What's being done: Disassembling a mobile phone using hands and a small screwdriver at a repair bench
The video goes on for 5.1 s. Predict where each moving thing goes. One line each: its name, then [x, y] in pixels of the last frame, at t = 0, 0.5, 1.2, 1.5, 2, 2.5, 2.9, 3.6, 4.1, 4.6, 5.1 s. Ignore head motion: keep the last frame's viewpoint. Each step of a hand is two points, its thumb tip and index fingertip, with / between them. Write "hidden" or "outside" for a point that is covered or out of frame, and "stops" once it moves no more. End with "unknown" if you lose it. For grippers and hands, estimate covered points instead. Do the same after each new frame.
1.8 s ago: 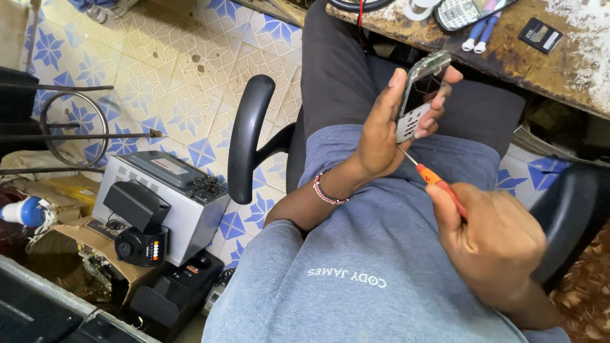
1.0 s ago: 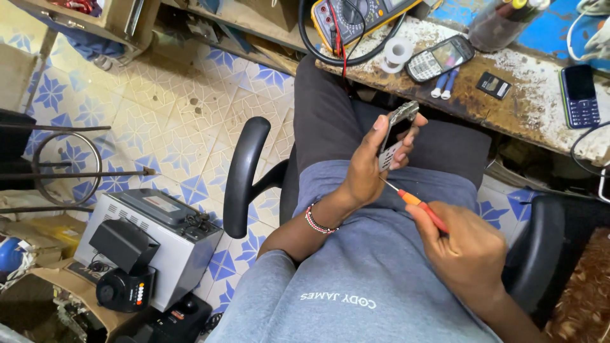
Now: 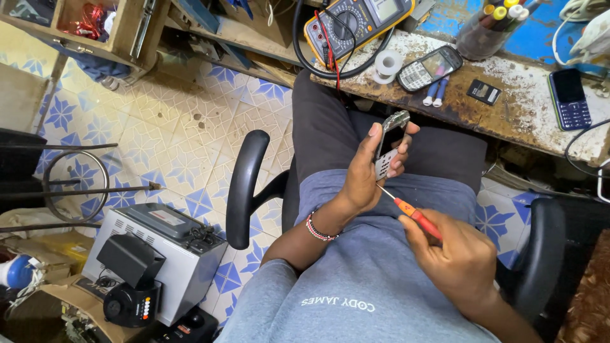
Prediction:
opened phone with white keypad board: [391, 145] [396, 146] [400, 147] [400, 146] [402, 147] [404, 148] [407, 149] [410, 148] [407, 148] [399, 145] [405, 149]
red and orange screwdriver: [410, 211] [411, 208] [414, 207] [418, 211] [422, 207] [431, 208] [427, 206] [434, 207] [445, 207] [454, 204] [445, 205]
left hand: [379, 125]/[417, 129] [383, 123]/[421, 133] [391, 126]/[425, 134] [390, 124]/[424, 132] [392, 125]/[428, 132] [394, 126]/[428, 135] [397, 123]/[433, 135] [396, 123]/[438, 136] [388, 120]/[438, 132] [374, 120]/[432, 132] [382, 142]/[428, 141]
right hand: [409, 220]/[421, 214] [415, 211]/[408, 217] [420, 211]/[416, 210] [419, 217]/[427, 208] [424, 221]/[432, 200] [445, 217]/[448, 198] [449, 211]/[447, 199] [444, 215]/[445, 203] [454, 212]/[456, 207] [461, 209]/[465, 209] [446, 205]/[459, 220]

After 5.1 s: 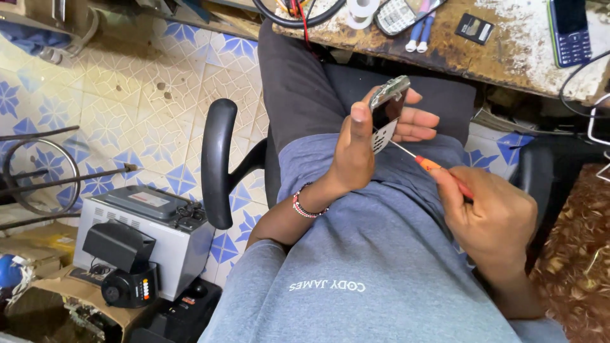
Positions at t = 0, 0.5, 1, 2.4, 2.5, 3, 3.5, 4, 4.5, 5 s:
opened phone with white keypad board: [387, 112] [379, 107] [375, 105] [386, 103] [386, 105] [387, 104] [378, 100] [394, 111] stops
red and orange screwdriver: [434, 169] [429, 163] [433, 158] [434, 155] [435, 157] [439, 161] [442, 154] [416, 173] [421, 169] [397, 178]
left hand: [358, 108]/[414, 99] [350, 97]/[410, 89] [346, 92]/[405, 85] [363, 86]/[418, 82] [364, 87]/[418, 85] [360, 84]/[418, 85] [347, 73]/[412, 80] [365, 85]/[429, 92] [360, 81]/[424, 88] [366, 83]/[422, 87]
right hand: [435, 169]/[449, 184] [423, 178]/[447, 157] [439, 169]/[445, 149] [453, 162]/[458, 147] [457, 165]/[457, 150] [452, 170]/[460, 160] [458, 165]/[457, 147] [410, 141]/[414, 137] [416, 138]/[420, 141] [386, 149]/[395, 148]

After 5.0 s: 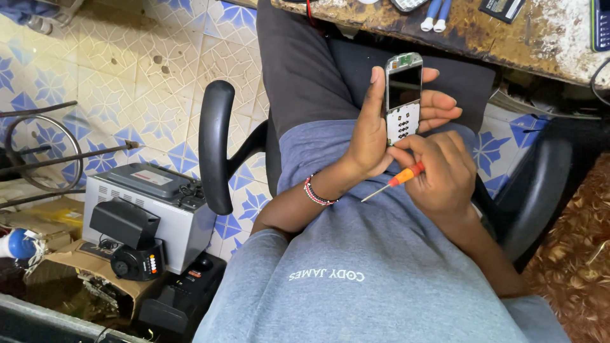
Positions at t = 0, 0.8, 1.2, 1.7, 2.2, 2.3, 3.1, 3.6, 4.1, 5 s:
opened phone with white keypad board: [403, 98] [387, 83] [389, 82] [389, 87] [405, 113] [404, 115] [411, 116] [430, 107] [424, 106] [422, 109]
red and orange screwdriver: [402, 176] [514, 60] [478, 32] [527, 26] [516, 173] [516, 173] [455, 166] [465, 168] [474, 178] [469, 192]
left hand: [374, 71]/[437, 76] [355, 65]/[417, 61] [358, 58]/[421, 59] [360, 62]/[425, 65] [374, 68]/[455, 80] [374, 68]/[457, 85] [382, 88]/[432, 67] [448, 146]/[428, 73] [451, 141]/[422, 96] [453, 137]/[422, 109]
right hand: [392, 145]/[402, 144] [499, 51]/[494, 55] [488, 31]/[479, 24] [503, 23]/[505, 20] [523, 179]/[552, 172] [519, 184]/[555, 170] [426, 156]/[417, 145] [446, 146]/[441, 134] [450, 153]/[429, 157] [461, 160]/[453, 140]

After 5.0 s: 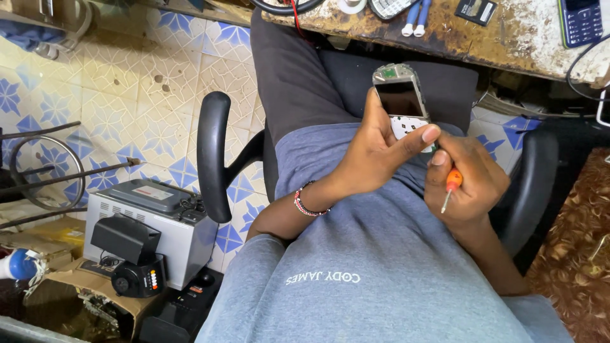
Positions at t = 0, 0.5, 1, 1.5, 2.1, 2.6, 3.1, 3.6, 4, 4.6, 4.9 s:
opened phone with white keypad board: [402, 107] [404, 110] [401, 110] [401, 110] [400, 108] [430, 130] [435, 134] [434, 136] [440, 156] [446, 160] [443, 157]
red and orange screwdriver: [453, 182] [434, 178] [431, 177] [430, 179] [441, 174] [481, 168] [474, 175] [488, 183] [498, 212] [494, 216] [506, 214]
left hand: [432, 130]/[403, 107] [431, 130]/[408, 94] [428, 142]/[405, 98] [425, 138]/[405, 96] [423, 142]/[409, 97] [434, 162]/[426, 117] [446, 165]/[430, 123] [428, 164]/[431, 120] [421, 159]/[428, 134] [429, 164]/[434, 143] [426, 170]/[433, 137]
right hand: [442, 151]/[435, 135] [439, 143]/[432, 135] [437, 137]/[427, 136] [437, 139]/[427, 137] [435, 144]/[427, 129] [462, 140]/[455, 125] [464, 143]/[460, 127] [467, 150]/[456, 134] [481, 168]/[466, 148] stops

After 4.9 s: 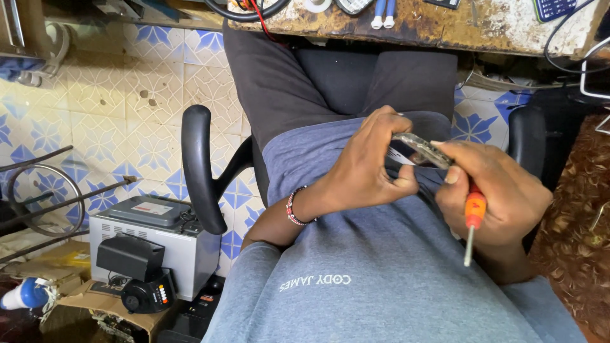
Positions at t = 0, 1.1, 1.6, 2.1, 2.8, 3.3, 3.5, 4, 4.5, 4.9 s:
opened phone with white keypad board: [417, 151] [365, 106] [366, 97] [363, 93] [361, 106] [364, 103] [361, 105] [356, 109] [373, 121] [373, 123]
red and orange screwdriver: [474, 211] [520, 17] hidden hidden [520, 12] stops
thin metal pry tool: [474, 13] hidden hidden hidden [414, 127] [412, 119] [408, 121] [407, 124] [401, 132] [396, 139]
left hand: [405, 165]/[406, 131] [394, 143]/[372, 107] [389, 131]/[376, 81] [389, 124]/[376, 82] [398, 129]/[372, 92] [388, 126]/[361, 93] [389, 131]/[362, 98] [388, 135]/[360, 95] [403, 154]/[379, 107] [406, 148]/[374, 108]
right hand: [457, 161]/[443, 143] [521, 28]/[530, 7] [455, 68]/[457, 39] [456, 101]/[441, 91] [408, 140]/[397, 129] [407, 131]/[397, 124] [401, 135]/[393, 126] [398, 142]/[392, 126] [426, 153]/[441, 146] [409, 149]/[418, 137]

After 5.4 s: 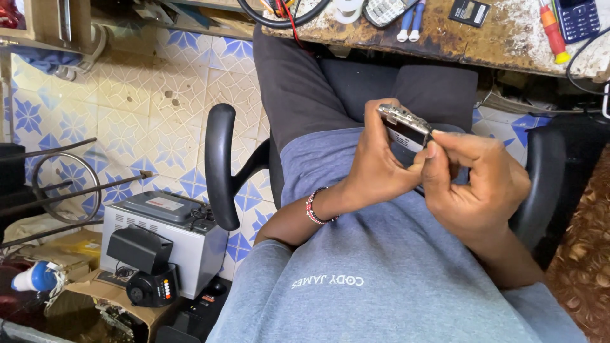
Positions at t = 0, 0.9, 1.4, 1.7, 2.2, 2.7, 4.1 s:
opened phone with white keypad board: [404, 128] [399, 127] [405, 131] [406, 131] [412, 130] [421, 128] [398, 118]
thin metal pry tool: [429, 132] [436, 142] [436, 138] [435, 139] [440, 134] [446, 132] hidden
left hand: [434, 149]/[401, 114] [424, 148]/[396, 112] [421, 148]/[397, 116] [423, 148]/[396, 115] [420, 159]/[404, 114] [422, 160]/[415, 106] [415, 149]/[411, 115]
right hand: [435, 146]/[446, 135] [440, 150]/[454, 143] [443, 149]/[454, 141] [441, 149]/[450, 143] [454, 141]/[450, 141] [452, 139]/[459, 139] [425, 155]/[424, 130]

